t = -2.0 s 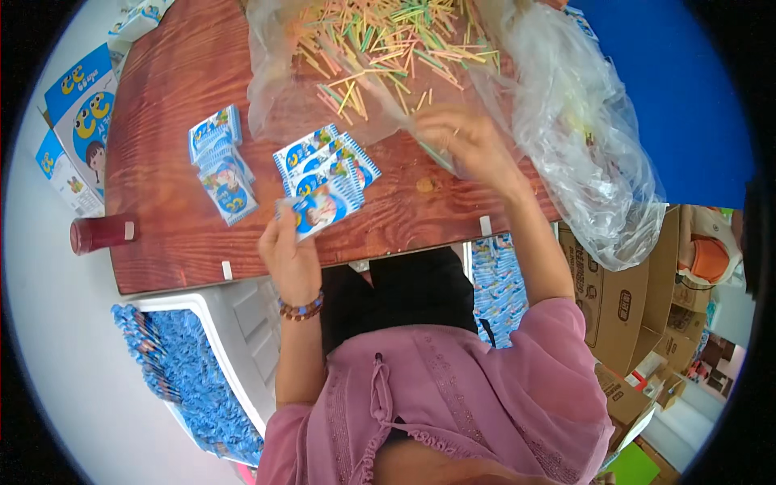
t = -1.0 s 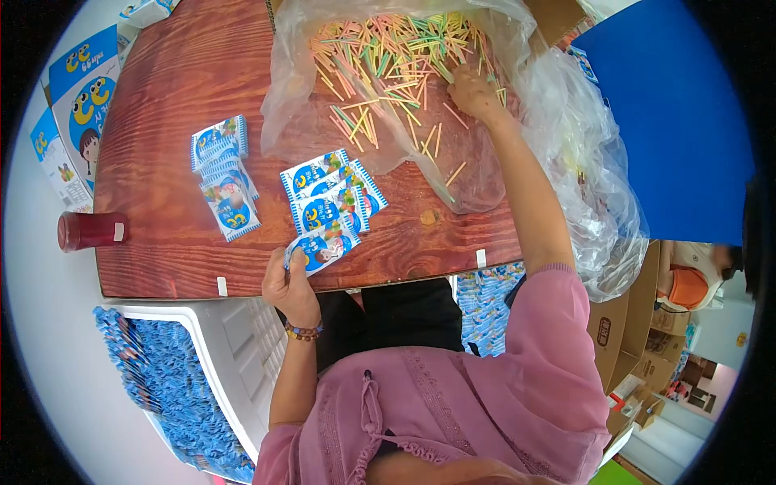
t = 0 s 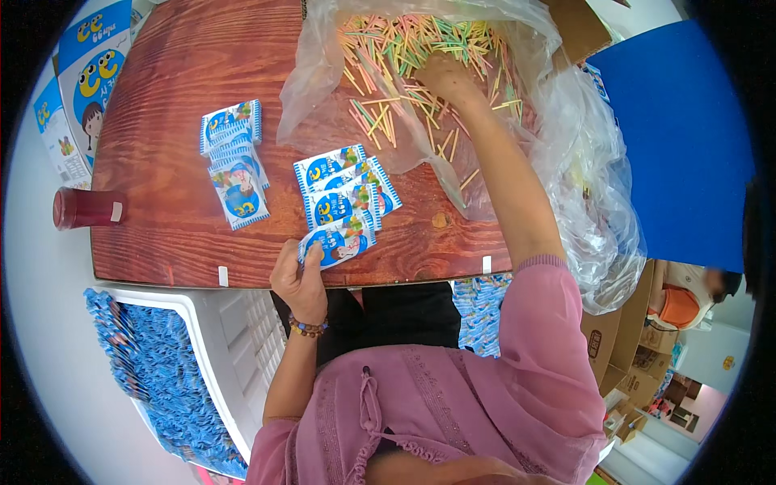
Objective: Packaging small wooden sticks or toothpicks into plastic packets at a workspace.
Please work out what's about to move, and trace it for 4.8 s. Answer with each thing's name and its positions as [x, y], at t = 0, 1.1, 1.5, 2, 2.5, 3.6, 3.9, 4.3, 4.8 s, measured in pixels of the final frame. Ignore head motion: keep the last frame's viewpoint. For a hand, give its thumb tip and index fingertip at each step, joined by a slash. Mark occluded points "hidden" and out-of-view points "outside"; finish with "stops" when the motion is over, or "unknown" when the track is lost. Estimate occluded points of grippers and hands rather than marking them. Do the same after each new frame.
blue and white printed packet: [338, 241] [336, 243] [333, 244] [333, 241] [333, 241] [391, 183] [393, 191] [393, 194] [394, 201]
bunch of thin colored sticks: hidden hidden [450, 76] [455, 96] [449, 97] [464, 141] [451, 157] [443, 174] [440, 169]
left hand: [313, 245]/[313, 249] [310, 246]/[310, 245] [309, 244]/[311, 242] [307, 241]/[308, 239] [309, 241]/[309, 239] [349, 180]/[362, 180] [354, 185]/[368, 186] stops
right hand: [417, 69]/[432, 66] [418, 87]/[430, 74] [441, 83]/[438, 80] [447, 96]/[442, 91] [442, 99]/[434, 99] [492, 120]/[477, 110] [483, 138]/[465, 125] [467, 163]/[458, 155] [435, 172]/[417, 164]

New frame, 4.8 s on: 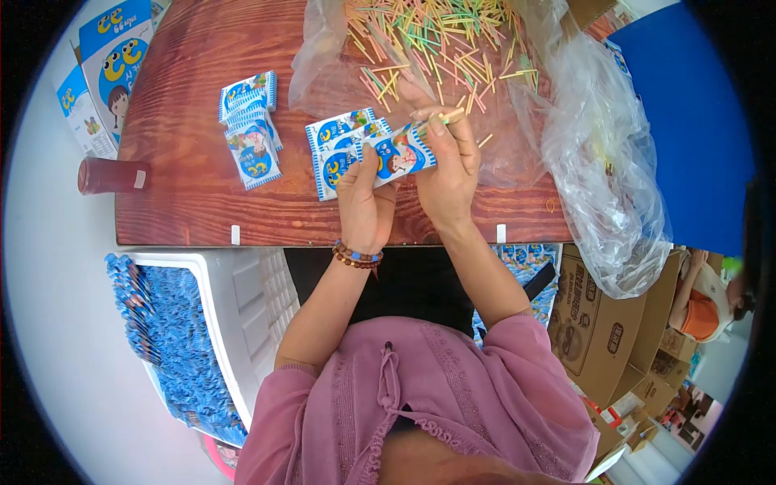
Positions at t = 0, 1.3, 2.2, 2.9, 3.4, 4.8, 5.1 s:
blue and white printed packet: [399, 155] [342, 157] [250, 169] [256, 167] stops
blue and white printed packet: [353, 167] [353, 167] [353, 167] [355, 163] [351, 149] [357, 175] [358, 181]
left hand: [362, 148]/[382, 144] [343, 171]/[344, 151] [275, 189]/[251, 175] [333, 164]/[321, 169] [328, 153]/[325, 148] [335, 172]/[340, 159] [334, 178]/[336, 167]
right hand: [435, 122]/[418, 115] [351, 148]/[344, 146] [317, 110]/[322, 109] [386, 157]/[392, 147] [385, 134]/[380, 130] [381, 169]/[375, 164] [382, 172]/[374, 166]

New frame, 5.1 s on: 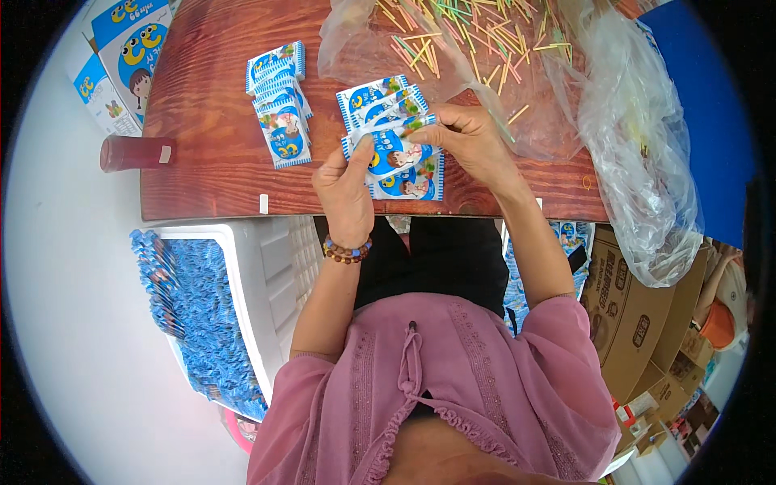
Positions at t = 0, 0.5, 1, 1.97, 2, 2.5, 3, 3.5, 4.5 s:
blue and white printed packet: [392, 148] [390, 147] [394, 155] [355, 183] stops
left hand: [366, 144]/[369, 133] [353, 142]/[369, 139] [363, 144]/[382, 142] [332, 183]/[337, 190] [331, 183]/[336, 190] [334, 183]/[338, 185] stops
right hand: [416, 138]/[408, 132] [427, 160]/[418, 144] [418, 178]/[420, 167] [509, 26]/[512, 23] [509, 29]/[512, 25] [502, 35]/[502, 25] [505, 61]/[517, 52] [505, 74]/[516, 74] [470, 52]/[485, 42]

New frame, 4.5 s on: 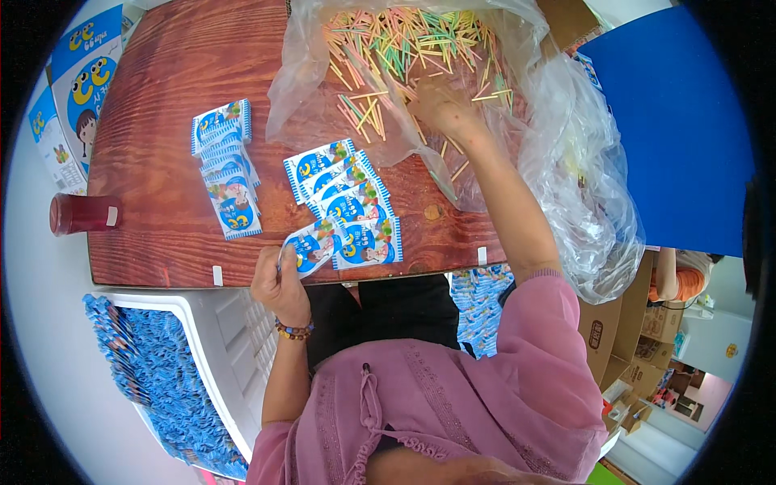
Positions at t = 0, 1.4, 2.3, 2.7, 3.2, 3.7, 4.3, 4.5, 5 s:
blue and white printed packet: [310, 247] [310, 245] [308, 245] [333, 195] [369, 179] [367, 185] [353, 172] [337, 175] [291, 200]
bunch of thin colored sticks: hidden [443, 89] [435, 96] [475, 95] [430, 142] [414, 158] hidden hidden hidden
left hand: [285, 249]/[291, 251] [285, 246]/[290, 248] [280, 246]/[288, 247] [306, 209]/[304, 186] [327, 174]/[347, 172] [325, 179]/[342, 173] [318, 174]/[334, 157] [308, 179]/[328, 160] [291, 202]/[293, 180]
right hand: [414, 105]/[428, 93] [432, 96]/[428, 92] [431, 97]/[431, 90] [480, 83]/[465, 74] [444, 127]/[415, 103] [423, 150]/[407, 122] [399, 152]/[375, 115] [378, 170]/[357, 133] [316, 184]/[316, 180]

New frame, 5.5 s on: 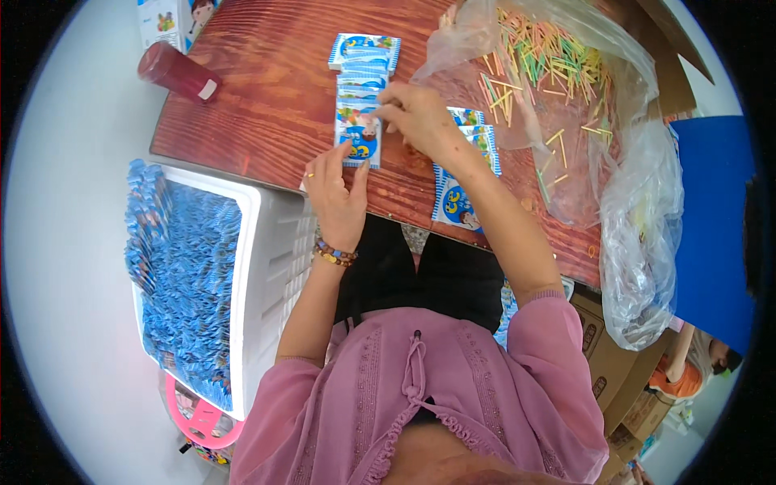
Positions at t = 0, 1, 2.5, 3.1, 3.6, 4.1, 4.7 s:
blue and white printed packet: [458, 205] [463, 173] [464, 175] [458, 170] [431, 203] stops
left hand: [360, 165]/[345, 145] [448, 185]/[442, 173] [428, 159]/[441, 157] [425, 161]/[439, 160] [406, 195]/[410, 200] [406, 204]/[405, 201] [409, 197]/[409, 195]
right hand: [380, 110]/[382, 109] [493, 179]/[497, 176] [494, 193]/[493, 169] [489, 193]/[480, 182] [571, 56]/[574, 57] [565, 54]/[567, 52] [575, 51]/[576, 46]

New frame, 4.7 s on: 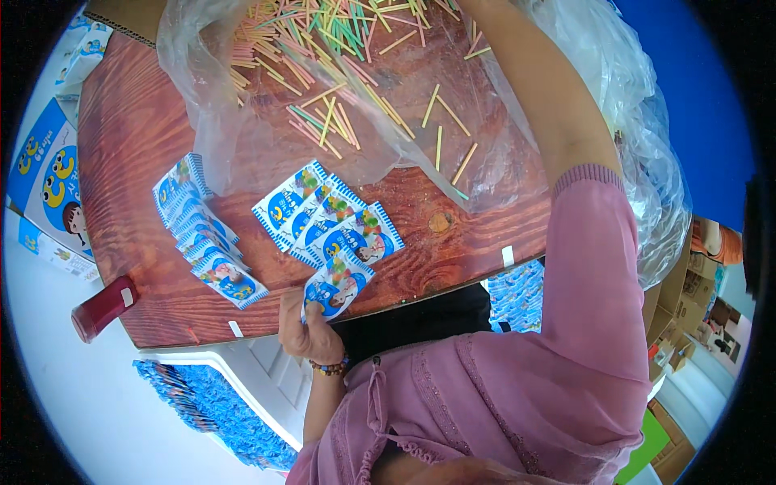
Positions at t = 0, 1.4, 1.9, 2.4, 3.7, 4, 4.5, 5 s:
blue and white printed packet: [337, 285] [329, 275] [330, 271] [331, 267] [338, 196] [340, 202] [337, 197] [328, 198]
bunch of thin mostly yellow sticks: hidden [430, 16] [410, 46] [406, 43] [396, 140] [389, 153] [367, 171] hidden
left hand: [313, 298]/[314, 293] [308, 285]/[309, 285] [308, 284]/[309, 278] [306, 282]/[308, 276] [294, 216]/[313, 204] [296, 221]/[310, 206] [293, 214]/[310, 200] [297, 220]/[311, 187]
right hand: outside [413, 17]/[403, 14] [401, 50]/[390, 40] [395, 47]/[388, 42] [409, 111]/[370, 105] [415, 124]/[371, 110] [378, 168]/[330, 157] [336, 194]/[285, 178]

